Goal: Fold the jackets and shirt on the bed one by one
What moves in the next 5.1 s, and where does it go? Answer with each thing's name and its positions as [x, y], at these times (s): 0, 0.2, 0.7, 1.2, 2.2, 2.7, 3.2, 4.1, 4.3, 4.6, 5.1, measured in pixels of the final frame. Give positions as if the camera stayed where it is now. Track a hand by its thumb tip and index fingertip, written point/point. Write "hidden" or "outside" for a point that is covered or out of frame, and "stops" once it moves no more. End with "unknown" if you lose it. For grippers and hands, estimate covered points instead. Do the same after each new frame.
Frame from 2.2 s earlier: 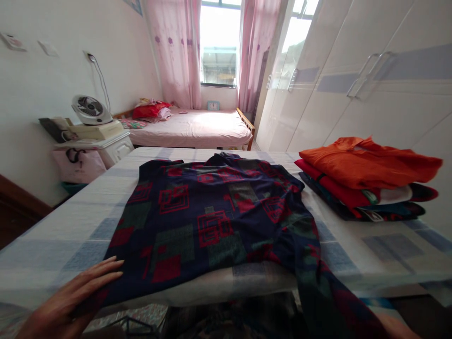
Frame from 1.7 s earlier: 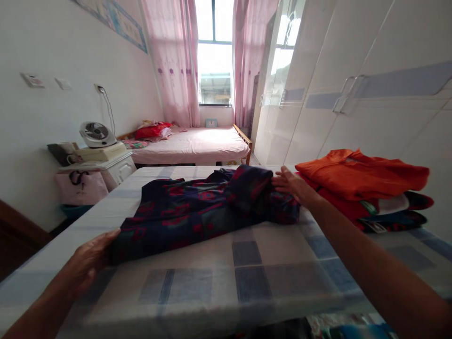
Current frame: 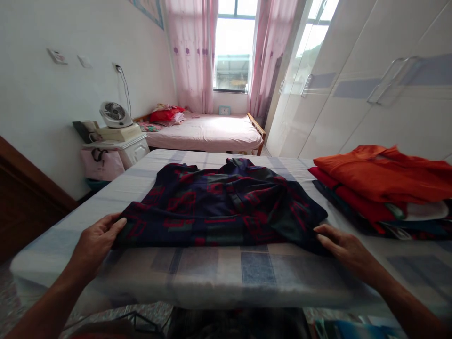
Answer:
left hand: [130, 218]/[131, 214] [133, 222]/[129, 218] [138, 219]/[130, 214] [177, 208]/[178, 195] [235, 166]/[231, 163] [212, 209]/[216, 203] [169, 212]/[167, 216] [138, 207]/[140, 197] [146, 209]/[149, 200] [168, 215]/[171, 210] [225, 178]/[226, 177]
right hand: [318, 238]/[312, 235] [324, 226]/[321, 225] [330, 204]/[327, 199] [324, 220]/[311, 219] [321, 238]/[314, 227] [334, 230]/[321, 225] [307, 217]/[306, 218] [308, 216]/[307, 218] [311, 215]/[307, 213] [300, 226]/[295, 226] [302, 227]/[295, 226]

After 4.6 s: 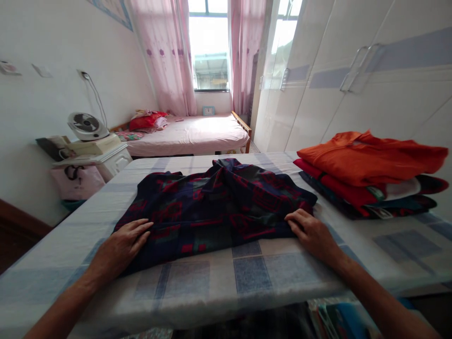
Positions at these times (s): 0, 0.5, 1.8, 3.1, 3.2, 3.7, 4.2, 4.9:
navy shirt with red and green pattern: [215, 209] [215, 211] [217, 210] [218, 210] [218, 210] [215, 212] [213, 212] [206, 214]
left hand: [151, 232]/[155, 225] [210, 183]/[211, 180] [169, 201]/[168, 197] [156, 209]/[159, 200] [153, 227]/[157, 218] [166, 209]/[169, 200] [151, 225]/[151, 216] [146, 183]/[146, 178]
right hand: [290, 221]/[286, 221] [292, 222]/[286, 222] [296, 219]/[294, 207] [297, 219]/[293, 218] [297, 224]/[292, 223] [270, 202]/[268, 200] [256, 204]/[251, 195] [248, 163]/[248, 158]

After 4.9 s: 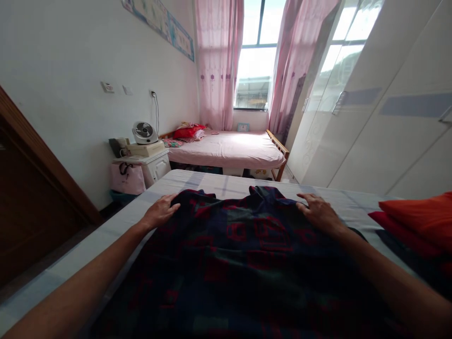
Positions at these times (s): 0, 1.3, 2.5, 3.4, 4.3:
navy shirt with red and green pattern: [237, 259] [236, 257] [244, 273] [241, 274] [251, 285]
left hand: [180, 203]/[180, 195] [174, 193]/[180, 185] [154, 209]/[157, 202] [176, 210]/[173, 223] [216, 230]/[223, 221]
right hand: [297, 202]/[296, 194] [297, 187]/[293, 189] [294, 236]/[293, 225] [282, 217]/[278, 213] [327, 239]/[301, 224]

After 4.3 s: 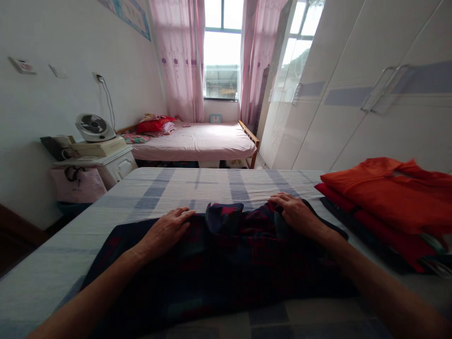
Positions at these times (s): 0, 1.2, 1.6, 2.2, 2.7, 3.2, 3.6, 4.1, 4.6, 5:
navy shirt with red and green pattern: [226, 264] [230, 256] [226, 258] [222, 259] [223, 258] [225, 254] [222, 251] [232, 248] [170, 269] [160, 273]
left hand: [189, 222]/[197, 212] [178, 210]/[181, 210] [158, 225]/[164, 221] [248, 250]/[249, 251] [144, 264]/[158, 256] [173, 275]/[177, 248] [209, 272]/[209, 244] [236, 277]/[230, 249] [221, 314]/[216, 269] outside
right hand: [286, 212]/[266, 202] [298, 201]/[291, 198] [289, 198]/[283, 197] [270, 203]/[269, 205] [277, 207]/[273, 207] [309, 217]/[310, 209] [329, 230]/[340, 229] [315, 243]/[314, 242] [175, 204]/[179, 196] [191, 207]/[198, 197]

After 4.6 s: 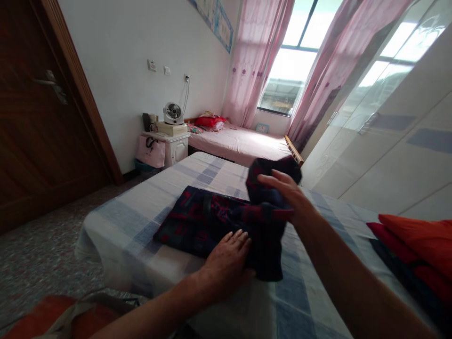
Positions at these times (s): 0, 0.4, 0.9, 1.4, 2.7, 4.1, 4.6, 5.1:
navy shirt with red and green pattern: [237, 221] [218, 225] [222, 223] [272, 230] [274, 245] hidden outside outside
left hand: [254, 274]/[254, 244] [204, 278]/[207, 267] [206, 228]/[206, 227] [239, 202]/[243, 201] [251, 220]/[251, 218] unknown
right hand: [261, 179]/[256, 176] [245, 192]/[248, 187] [244, 199]/[244, 204] [313, 238]/[303, 228] [321, 265]/[307, 258] unknown

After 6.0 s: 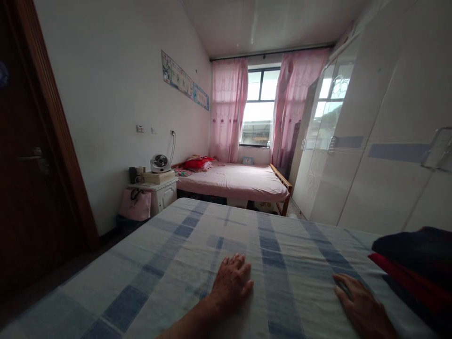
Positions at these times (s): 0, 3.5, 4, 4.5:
navy shirt with red and green pattern: [420, 254] [420, 254] [420, 254] [383, 266]
left hand: [253, 283]/[252, 265] [253, 285]/[252, 268] [254, 285]/[253, 269] [245, 264]/[248, 252]

